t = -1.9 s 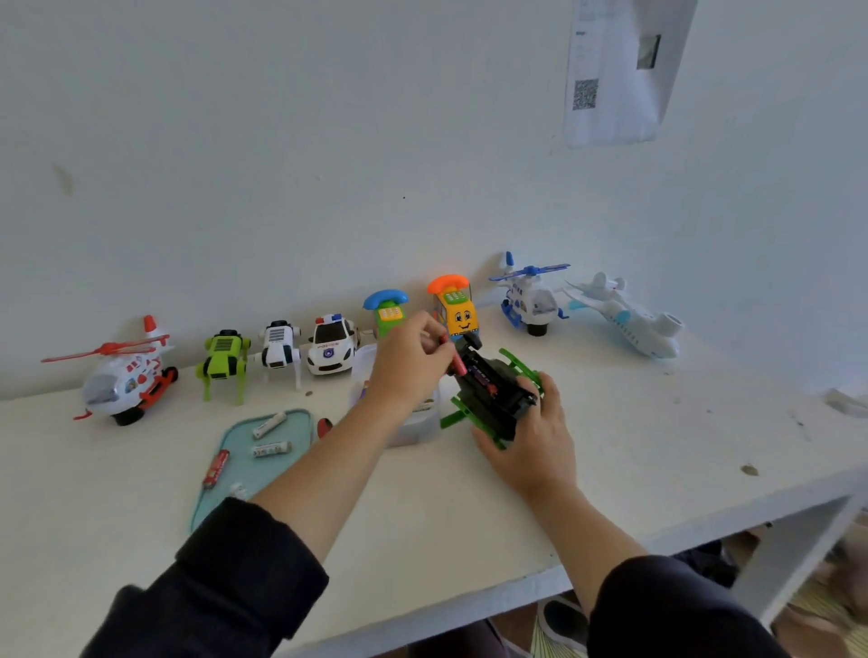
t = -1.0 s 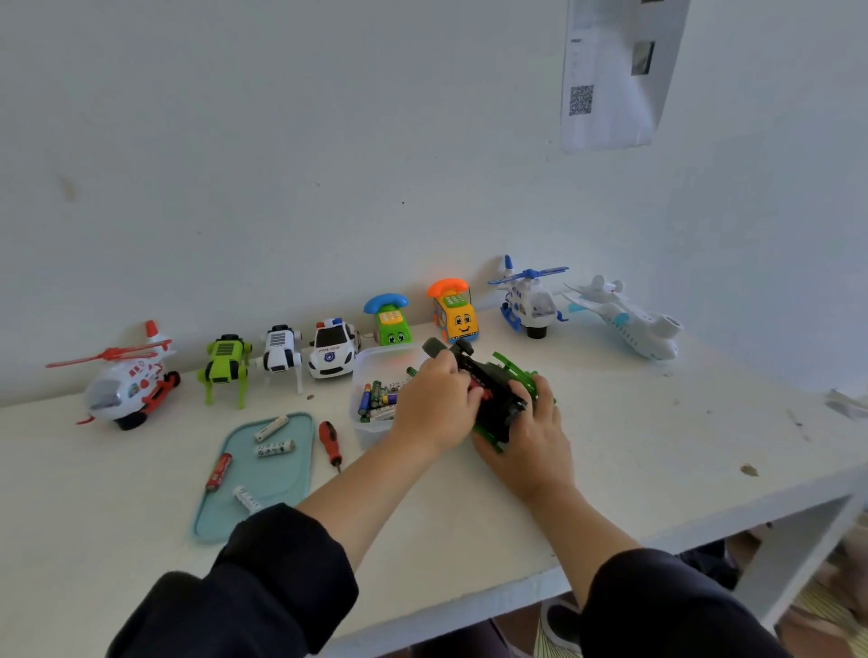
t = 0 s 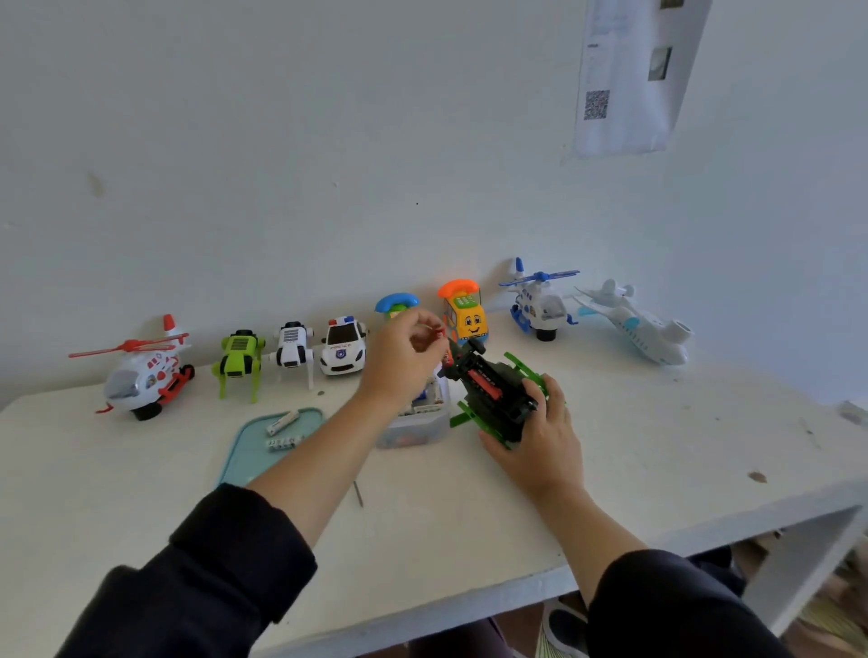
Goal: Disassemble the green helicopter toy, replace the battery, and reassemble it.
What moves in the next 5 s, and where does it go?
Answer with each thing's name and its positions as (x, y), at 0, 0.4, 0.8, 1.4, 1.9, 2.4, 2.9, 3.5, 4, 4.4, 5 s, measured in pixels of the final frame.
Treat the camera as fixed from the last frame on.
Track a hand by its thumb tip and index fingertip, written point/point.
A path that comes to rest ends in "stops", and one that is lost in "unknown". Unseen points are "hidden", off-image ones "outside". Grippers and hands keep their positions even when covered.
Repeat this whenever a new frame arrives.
green toy helicopter: (492, 395) (507, 399) (512, 399) (513, 398) (508, 388) (516, 389) (508, 387) (506, 389) (511, 387) (511, 387) (516, 381)
red battery: (445, 349) (496, 370) (498, 369) (500, 368) (506, 365) hidden hidden hidden hidden hidden hidden
red-handled screwdriver: (358, 493) (358, 493) (358, 493) (358, 493) (358, 493) (358, 493) (358, 493) (360, 319) (454, 287) (461, 289) (491, 283)
left hand: (444, 339)/(441, 330) (494, 370)/(494, 361) (497, 381)/(503, 385) (504, 383)/(499, 351) (482, 340)/(484, 350) (490, 361)/(488, 362) (382, 336)/(380, 349) (359, 322)/(353, 317) (452, 288)/(436, 263) (461, 291)/(446, 266) (487, 279)/(490, 247)
right hand: (481, 438)/(521, 385) (478, 442)/(520, 384) (479, 439)/(522, 386) (480, 438)/(523, 387) (490, 417)/(523, 385) (485, 434)/(505, 377) (489, 430)/(508, 377) (486, 428)/(507, 377) (492, 416)/(506, 376) (492, 417)/(506, 379) (530, 386)/(524, 347)

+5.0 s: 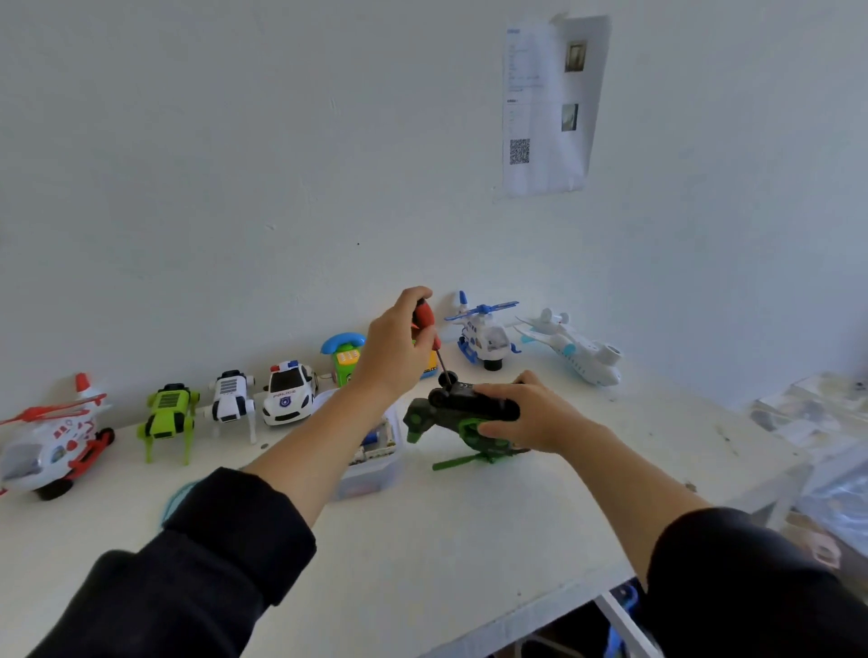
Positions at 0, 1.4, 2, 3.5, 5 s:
red-handled screwdriver: (430, 330) (447, 324) (442, 331) (442, 338) (452, 342)
left hand: (429, 321)/(430, 289) (446, 288)/(451, 288) (461, 300)/(444, 297) (442, 292)/(440, 296) (448, 303)/(456, 296)
right hand: (478, 422)/(470, 383) (459, 398)/(451, 381) (459, 400)/(449, 385) stops

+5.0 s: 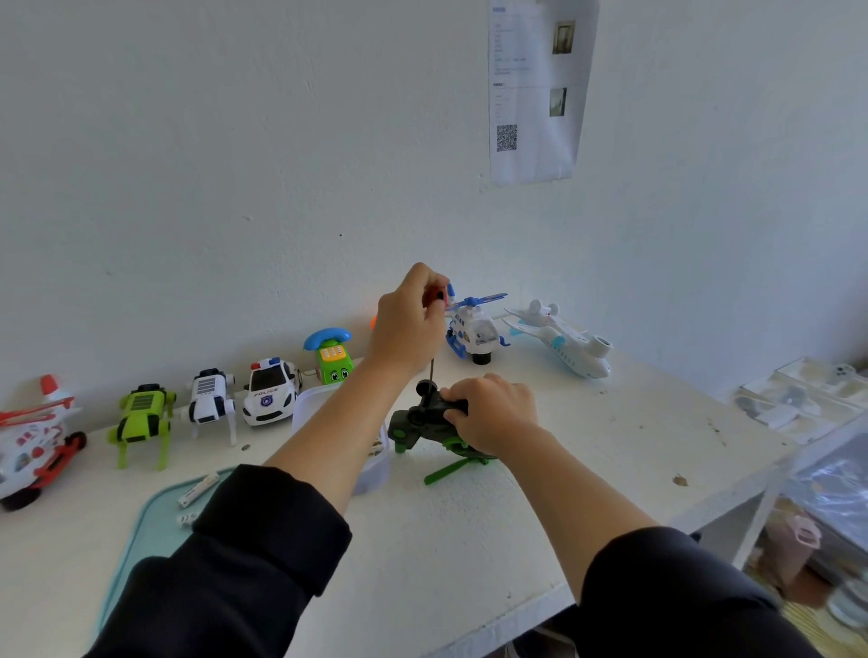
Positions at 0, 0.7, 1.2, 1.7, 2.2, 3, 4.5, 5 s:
green toy helicopter: (441, 426) (437, 427) (436, 424) (435, 426) (437, 419) (337, 312) outside outside
red-handled screwdriver: (435, 339) (413, 329) (406, 337) (323, 342) (286, 516) (277, 493) stops
left hand: (433, 298)/(441, 290) (422, 318)/(411, 295) (409, 340)/(403, 322) (336, 340)/(306, 316) (284, 508)/(271, 504) (357, 327)/(342, 332) outside (13, 378)/outside
right hand: (447, 403)/(437, 384) (445, 402)/(436, 382) (446, 405)/(441, 381) (441, 407)/(444, 383) (445, 437)/(454, 395) (360, 298)/(356, 318) (104, 501)/(135, 486) (141, 411)/(139, 416)

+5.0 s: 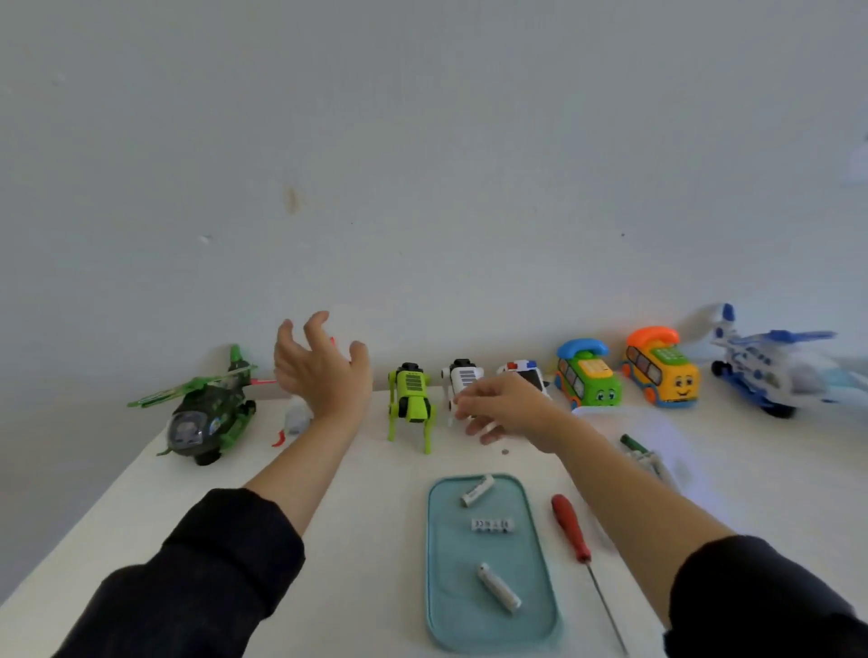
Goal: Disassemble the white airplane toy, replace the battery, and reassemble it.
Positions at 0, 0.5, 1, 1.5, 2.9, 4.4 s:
white toy airplane: outside outside outside outside (838, 495) (821, 503)
left hand: (352, 346)/(326, 319) (794, 412)/(775, 396) (836, 537)/(773, 479) (837, 536)/(775, 470) (734, 468)/(733, 462) (587, 535)/(548, 502)
right hand: (457, 403)/(455, 408) outside outside outside outside outside/(790, 463)

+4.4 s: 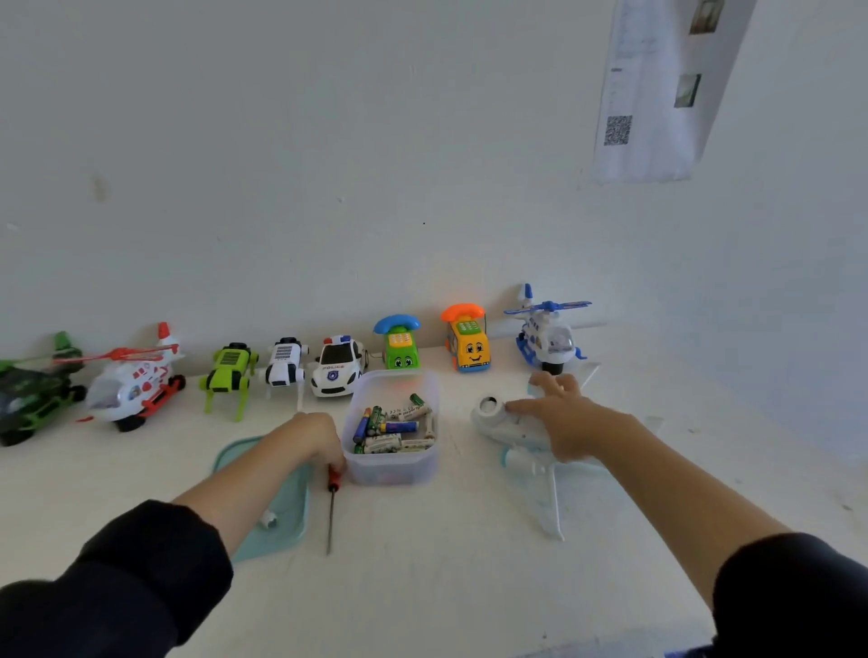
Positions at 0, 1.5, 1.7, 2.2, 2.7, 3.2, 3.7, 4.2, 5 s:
red-handled screwdriver: (334, 482) (452, 387) (465, 392) (497, 395) (511, 423) (492, 393) (517, 388) (514, 390) (510, 392)
white toy airplane: (540, 434) (523, 452) stops
left hand: (340, 473)/(321, 451) (457, 379)/(446, 366) (470, 385)/(463, 370) (509, 391)/(505, 383) (491, 381)/(481, 389) (486, 381)/(500, 376) (524, 375)/(547, 332) (515, 383)/(531, 356) (521, 348)/(520, 357)
right hand: (551, 444)/(503, 400) (545, 477)/(519, 413) (545, 477)/(519, 415) (546, 475)/(520, 416) stops

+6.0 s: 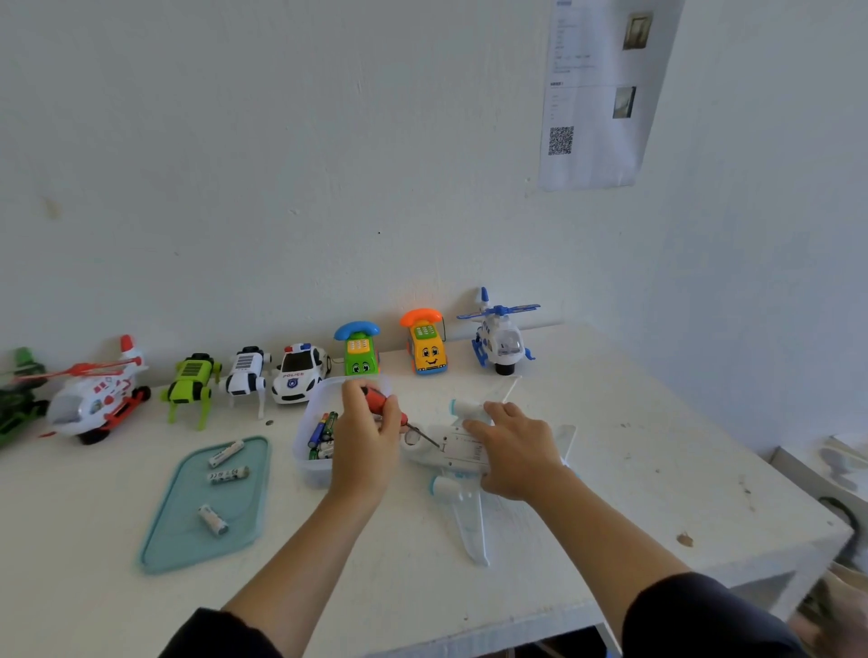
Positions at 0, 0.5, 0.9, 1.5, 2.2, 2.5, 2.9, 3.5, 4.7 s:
red-handled screwdriver: (389, 410) (366, 437) (369, 432) (353, 425) (380, 416) (395, 423) (394, 424) (393, 405) (412, 397)
white toy airplane: (465, 449) (464, 450) (465, 448) (487, 450) stops
white airplane battery cover: (462, 446) (461, 449) (463, 447) (575, 383) (590, 451) (597, 481) stops
left hand: (390, 393)/(376, 392) (350, 423)/(347, 425) (354, 418)/(351, 420) (337, 415)/(329, 410) (380, 401)/(360, 396) (405, 412)/(384, 404) (400, 415)/(382, 409) (399, 396)/(395, 380) (417, 387)/(413, 392)
right hand: (475, 468)/(459, 413) (477, 468)/(459, 411) (459, 469)/(452, 421) (578, 388)/(567, 403) (550, 433)/(564, 415) (493, 458)/(506, 441) (497, 452)/(510, 445) (495, 456)/(494, 441) (500, 466)/(511, 435)

